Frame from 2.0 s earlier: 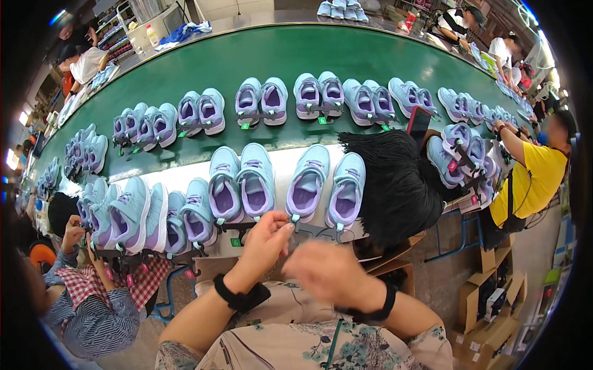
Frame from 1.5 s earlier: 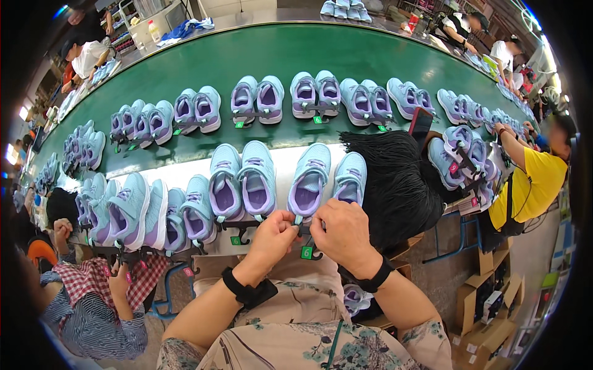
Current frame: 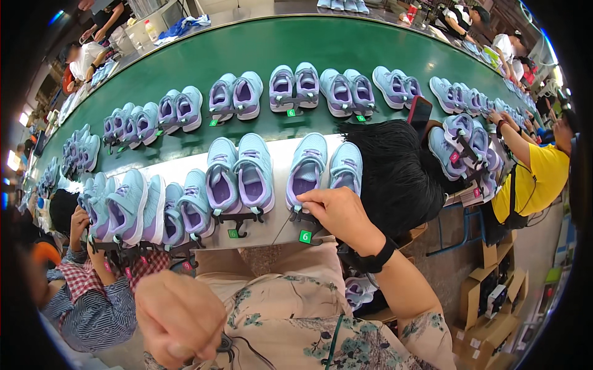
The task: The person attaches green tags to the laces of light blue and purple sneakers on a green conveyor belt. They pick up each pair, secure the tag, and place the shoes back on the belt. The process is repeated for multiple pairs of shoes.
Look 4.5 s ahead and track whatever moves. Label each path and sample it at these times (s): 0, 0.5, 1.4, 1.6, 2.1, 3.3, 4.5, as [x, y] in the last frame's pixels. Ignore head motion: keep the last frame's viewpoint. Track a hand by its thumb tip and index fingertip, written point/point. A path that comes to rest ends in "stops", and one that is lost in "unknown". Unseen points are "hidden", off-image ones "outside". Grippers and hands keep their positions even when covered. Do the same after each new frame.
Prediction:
pair of light blue and purple sneakers with hanger: [324, 172] [325, 179] [325, 179] [325, 179] [325, 179] [325, 179] [155, 92]
thin black cord: [281, 231] [340, 231] [336, 258] [323, 273] [335, 242] hidden hidden
left hand: [197, 342]/[205, 345] [330, 254]/[330, 256] [331, 263]/[326, 269] [312, 292]/[306, 290] [321, 262]/[314, 262] [344, 231]/[332, 212] [141, 82]/[140, 72]
right hand: [306, 205]/[302, 199] [367, 227]/[361, 219] [351, 296]/[351, 290] [336, 297]/[334, 289] [346, 249]/[328, 247] [397, 234]/[394, 226] [343, 224]/[342, 222]

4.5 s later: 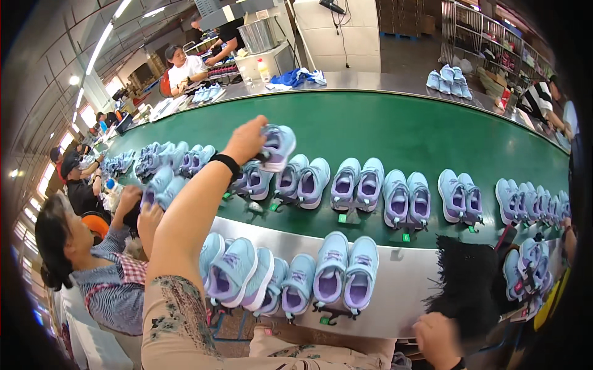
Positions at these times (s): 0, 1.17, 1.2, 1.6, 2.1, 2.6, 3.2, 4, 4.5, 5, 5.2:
pair of light blue and purple sneakers with hanger: hidden [285, 145] [317, 153] [425, 282] [421, 284] [411, 281] [398, 290] [391, 284] [393, 285] [397, 280] [399, 281]
thin black cord: hidden hidden hidden [432, 337] [418, 332] hidden hidden hidden hidden hidden hidden
left hand: [262, 135]/[262, 123] [258, 148]/[254, 150] [286, 164]/[283, 163] [414, 320]/[418, 303] [396, 318]/[399, 311] [397, 318]/[398, 313] [382, 331]/[383, 327] [351, 317]/[356, 322] [347, 319]/[346, 323] [360, 309]/[360, 300] [360, 310]/[360, 300]
right hand: [414, 331]/[414, 330] [408, 354]/[405, 348] [414, 353]/[414, 346] [437, 345]/[445, 333] [419, 336]/[429, 320] [410, 330]/[417, 314] [394, 335]/[394, 332] [377, 334]/[379, 333] [359, 332]/[362, 330] [383, 315]/[386, 316] [379, 313]/[383, 313]

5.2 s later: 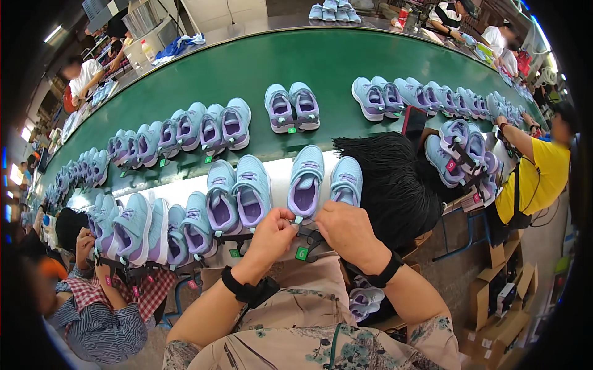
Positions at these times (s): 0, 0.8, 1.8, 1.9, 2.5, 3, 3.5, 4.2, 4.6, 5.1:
pair of light blue and purple sneakers with hanger: [325, 185] [329, 184] [345, 178] [353, 179] [364, 185] [364, 185] [364, 185] [364, 185] [367, 184] [290, 111]
thin black cord: hidden hidden [311, 231] [313, 231] [374, 238] [381, 255] [372, 234] [370, 250] hidden hidden
left hand: [298, 227]/[294, 217] [303, 226]/[298, 219] outside [284, 321]/[280, 330] [369, 261]/[368, 265] [371, 270]/[370, 276] [372, 244]/[368, 242] [367, 256]/[360, 259] [364, 205]/[347, 190] [275, 112]/[272, 103]
right hand: [319, 223]/[323, 221] [314, 221]/[318, 217] [328, 208]/[322, 202] [336, 207]/[331, 201] [399, 249]/[399, 247] [400, 269]/[399, 266] [380, 256]/[384, 249] [385, 275]/[368, 259] [401, 224]/[399, 219] [375, 254]/[377, 254]

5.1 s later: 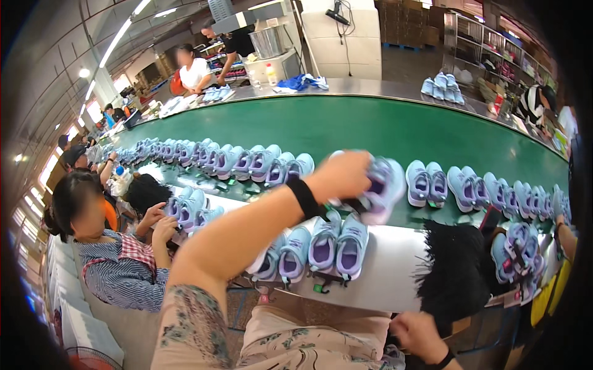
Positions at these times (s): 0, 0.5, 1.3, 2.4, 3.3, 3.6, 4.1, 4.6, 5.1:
pair of light blue and purple sneakers with hanger: [372, 185] [259, 130] [246, 147] stops
pair of light blue and purple sneakers with hanger: [256, 163] [256, 163] [212, 160] [406, 264] [402, 266] [406, 266] [397, 266] stops
left hand: [361, 181]/[360, 171] [249, 121]/[248, 112] [224, 165]/[217, 164] [393, 297]/[399, 280] [388, 297]/[385, 296] [388, 298]/[390, 296] [346, 309]/[355, 307] [350, 306]/[358, 307] [373, 303]/[370, 308]
right hand: [397, 326]/[399, 326] [369, 342]/[365, 344] [378, 343]/[375, 343] [407, 336]/[409, 335] [400, 308]/[403, 308] [400, 309]/[403, 302] [385, 318]/[389, 318] [384, 316]/[388, 316] [384, 314]/[388, 312]

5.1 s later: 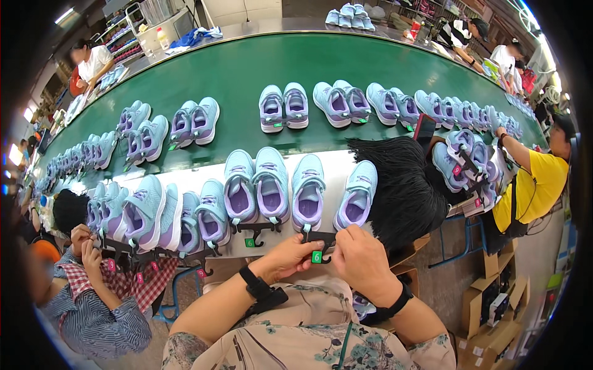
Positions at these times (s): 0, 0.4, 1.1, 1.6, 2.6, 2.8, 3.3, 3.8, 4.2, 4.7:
thin black cord: hidden hidden hidden hidden hidden hidden hidden [351, 253] [353, 258] [341, 263]
left hand: [322, 240]/[321, 247] [322, 241]/[322, 246] [294, 238]/[296, 237] [299, 237]/[298, 228] [301, 221]/[301, 230] [294, 227]/[290, 228] [253, 304]/[257, 308] [334, 260]/[333, 263] [345, 251]/[349, 255] [332, 288]/[327, 293]
right hand: [339, 250]/[342, 246] [338, 246]/[341, 241] [304, 279]/[302, 277] [328, 233]/[328, 231] [314, 230]/[319, 229] [313, 226]/[312, 219] [314, 218]/[312, 215] [375, 264]/[374, 259] [363, 273]/[362, 269] [369, 241]/[371, 243]

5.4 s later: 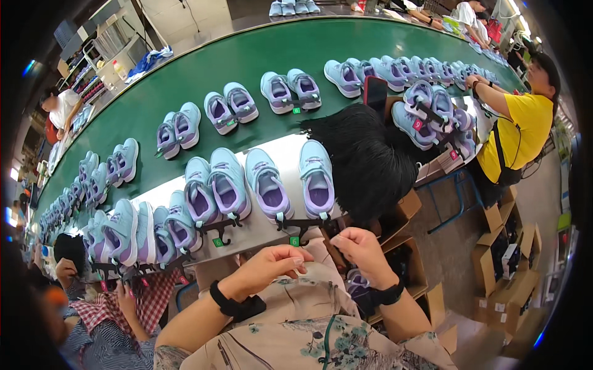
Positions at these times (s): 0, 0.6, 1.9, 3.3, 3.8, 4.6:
pair of light blue and purple sneakers with hanger: [293, 182] [293, 182] [293, 182] [295, 177] [143, 123] [146, 146]
thin black cord: [320, 242] [322, 245] [331, 233] hidden hidden hidden
left hand: [298, 257]/[304, 261] [311, 251]/[315, 255] [324, 236]/[319, 235] [308, 193]/[297, 184] [128, 127]/[126, 119] [145, 150]/[144, 152]
right hand: [334, 238]/[338, 246] [327, 238]/[324, 245] [340, 240]/[341, 245] [352, 198]/[354, 199] [305, 278]/[304, 279] [293, 265]/[291, 265]

